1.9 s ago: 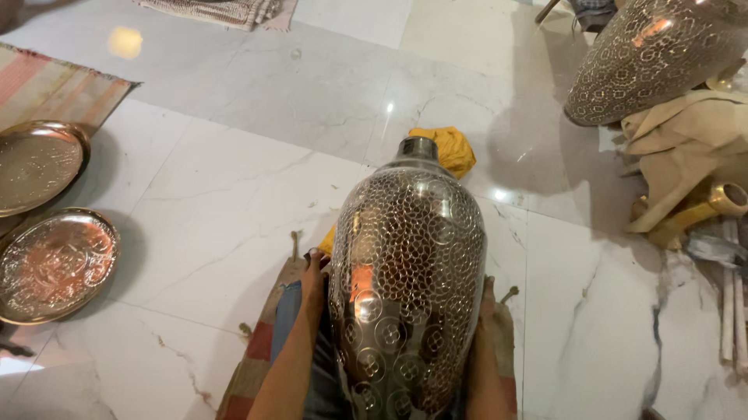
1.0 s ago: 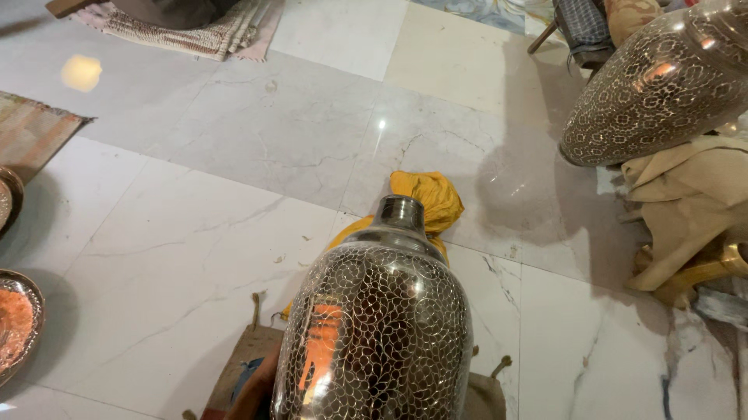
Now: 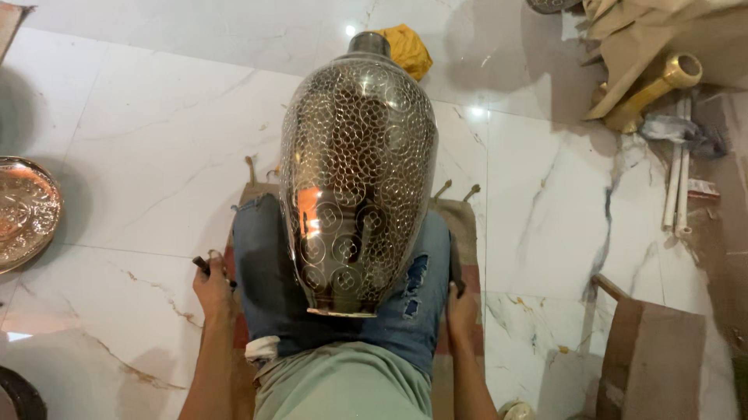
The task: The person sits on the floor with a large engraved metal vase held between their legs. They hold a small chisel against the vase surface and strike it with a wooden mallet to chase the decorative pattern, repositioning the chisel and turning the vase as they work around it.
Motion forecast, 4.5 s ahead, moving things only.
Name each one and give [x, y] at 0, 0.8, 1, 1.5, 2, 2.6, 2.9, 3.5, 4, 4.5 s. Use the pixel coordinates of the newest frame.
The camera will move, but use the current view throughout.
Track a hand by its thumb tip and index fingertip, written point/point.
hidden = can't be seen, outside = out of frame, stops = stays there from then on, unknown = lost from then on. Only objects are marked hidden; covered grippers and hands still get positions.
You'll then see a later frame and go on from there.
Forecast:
small metal chisel: [213, 272] [270, 197] [311, 223] [327, 249] [329, 248] [378, 240] [391, 262] [397, 271] [396, 251] [339, 243]
flat dark wooden mallet: [456, 266] [475, 257] [513, 269] [439, 248] [426, 240] [484, 245] [444, 301] [439, 334] [434, 313] [440, 266]
left hand: [214, 245]/[220, 252] [296, 202]/[279, 194] [328, 230]/[305, 214] [348, 248]/[332, 242] [349, 243]/[339, 233] [376, 258]/[391, 239] [378, 277]/[393, 268] [383, 281]/[408, 281] [381, 265]/[404, 250] [355, 246]/[343, 232]
right hand: [445, 275]/[461, 263] [466, 279]/[464, 282] [467, 281]/[501, 272] [461, 261]/[413, 217] [417, 246]/[345, 212] [456, 286]/[472, 245] [421, 330]/[449, 311] [420, 342]/[429, 321] [426, 335]/[439, 309] [445, 272]/[413, 227]

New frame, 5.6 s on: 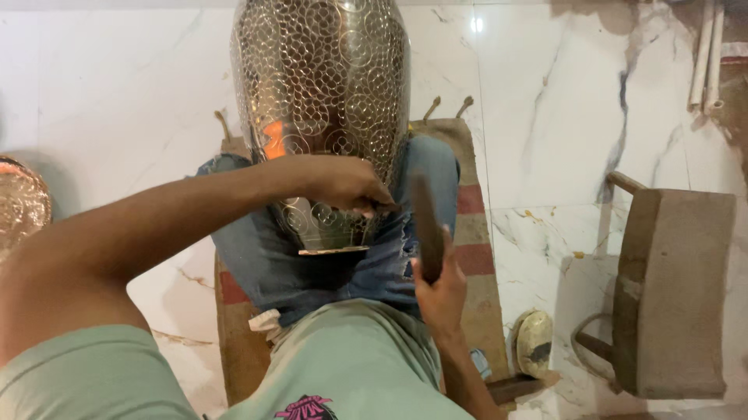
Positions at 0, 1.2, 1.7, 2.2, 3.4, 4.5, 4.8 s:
small metal chisel: [385, 207] [349, 165] [385, 208] [386, 187] [303, 138] [357, 114] [311, 129]
flat dark wooden mallet: [428, 239] [427, 134] [459, 242] [480, 218] [432, 110] [463, 32] [452, 103]
left hand: [371, 220]/[391, 211] [354, 184]/[359, 161] [365, 219]/[384, 211] [372, 204]/[397, 189] [324, 130]/[299, 119] [365, 129]/[371, 102] [333, 128]/[315, 108]
right hand: [415, 259]/[445, 238] [440, 187]/[430, 129] [412, 252]/[446, 223] [426, 234]/[470, 203] [451, 128]/[395, 84] [444, 109]/[438, 35] [447, 123]/[422, 59]

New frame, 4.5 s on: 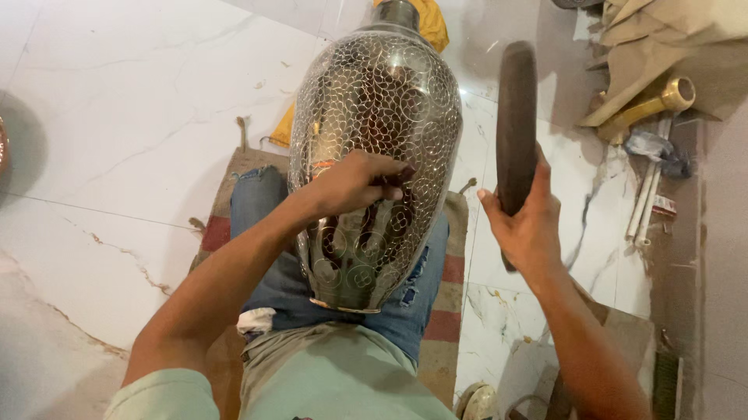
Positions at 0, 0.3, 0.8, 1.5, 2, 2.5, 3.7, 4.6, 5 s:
small metal chisel: [395, 178] [348, 178] [341, 179] [337, 199] [371, 175] [414, 200] [337, 204] [410, 209] [364, 182]
flat dark wooden mallet: [515, 152] [483, 199] [385, 137] [400, 169] [458, 158] [522, 215] [383, 170] [465, 229] [456, 223]
left hand: [399, 195]/[411, 172] [369, 184]/[358, 160] [363, 184]/[353, 170] [356, 197]/[347, 190] [385, 188]/[380, 173] [408, 217]/[421, 200] [358, 200]/[343, 192] [402, 229]/[419, 210] [380, 199]/[378, 169]
right hand: [477, 203]/[495, 146] [471, 212]/[470, 155] [437, 156]/[370, 119] [404, 177]/[339, 149] [480, 181]/[435, 129] [465, 240]/[497, 205] [422, 183]/[349, 146] [466, 250]/[507, 215] [458, 254]/[482, 208]

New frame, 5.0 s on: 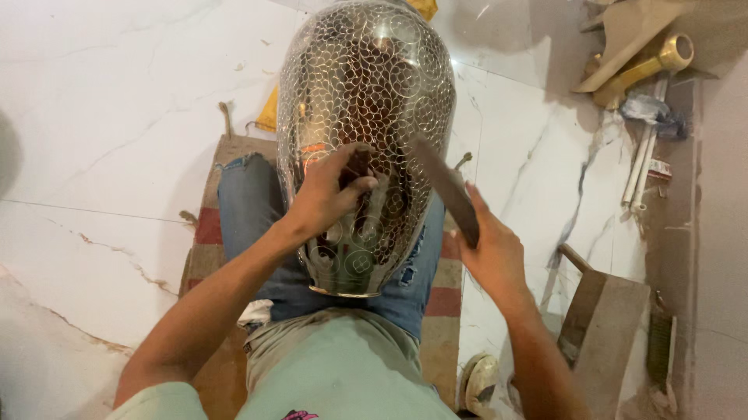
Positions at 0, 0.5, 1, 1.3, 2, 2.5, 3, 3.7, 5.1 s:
small metal chisel: [356, 165] [352, 170] [340, 181] [374, 173] [387, 171] [378, 171] [327, 189] [396, 192] [335, 195]
flat dark wooden mallet: [453, 201] [415, 116] [384, 137] [461, 145] [472, 218] [492, 153] [410, 155] [462, 214] [366, 163]
left hand: [375, 181]/[370, 149] [366, 181]/[359, 157] [361, 189]/[349, 172] [381, 192]/[383, 170] [397, 195]/[407, 169] [380, 189]/[385, 166] [351, 190]/[339, 178] [390, 216]/[405, 194] [353, 198]/[341, 183]
right hand: [456, 232]/[479, 183] [456, 164]/[409, 99] [436, 165]/[363, 121] [472, 186]/[471, 119] [446, 244]/[485, 208] [477, 203]/[470, 144] [414, 160]/[342, 126] [466, 234]/[498, 196] [414, 178]/[343, 131]

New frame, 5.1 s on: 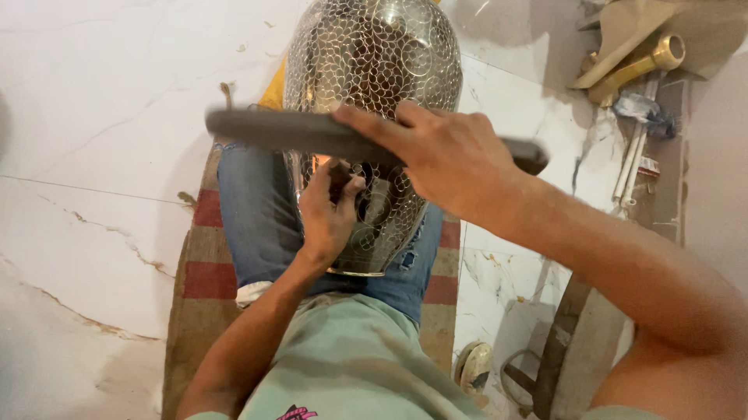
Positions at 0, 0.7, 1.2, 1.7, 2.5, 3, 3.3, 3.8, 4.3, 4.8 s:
small metal chisel: [339, 177] [394, 174] [394, 183] [286, 162] [373, 152] [385, 158] [371, 164] [332, 188] [325, 184] [393, 168]
flat dark wooden mallet: [376, 140] [491, 182] [455, 214] [471, 231] [446, 208] [485, 159] [447, 169] [373, 161] [391, 151] [487, 167]
left hand: [357, 181]/[346, 166] [395, 194]/[402, 176] [392, 198]/[405, 179] [292, 155]/[288, 147] [380, 174]/[389, 138] [391, 181]/[398, 158] [383, 180]/[380, 159] [351, 185]/[335, 172] [348, 174]/[336, 167] [393, 190]/[411, 160]
right hand: [422, 157]/[355, 106] [464, 222]/[494, 175] [450, 227]/[481, 197] [426, 240]/[437, 228] [442, 249]/[475, 203] [468, 213]/[502, 154] [472, 194]/[462, 130] [426, 177]/[343, 145] [460, 183]/[404, 125] [479, 213]/[513, 164]

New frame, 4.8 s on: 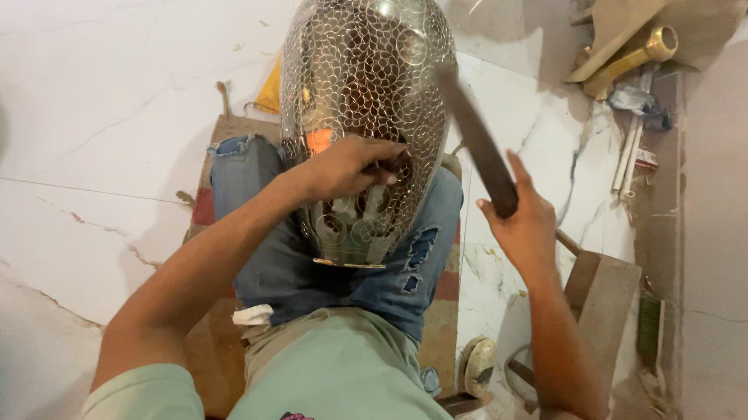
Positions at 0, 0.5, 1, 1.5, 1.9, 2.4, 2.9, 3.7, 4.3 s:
small metal chisel: [392, 160] [360, 127] [332, 178] [354, 163] [386, 170] [371, 154] [369, 160] [335, 213] [357, 170]
flat dark wooden mallet: [485, 157] [473, 186] [451, 150] [412, 130] [452, 179] [467, 175] [452, 122] [399, 182] [433, 145]
left hand: [392, 182]/[409, 152] [375, 144]/[370, 113] [351, 179]/[333, 163] [370, 174]/[362, 148] [390, 192]/[402, 166] [378, 177]/[378, 140] [377, 178]/[379, 150] [348, 195]/[338, 186] [369, 181]/[365, 165]
right hand: [479, 204]/[511, 153] [451, 230]/[489, 190] [467, 170]/[422, 118] [468, 161]/[406, 118] [467, 206]/[482, 146] [459, 224]/[485, 166] [466, 171]/[465, 104] [386, 186]/[314, 167] [455, 161]/[416, 105]

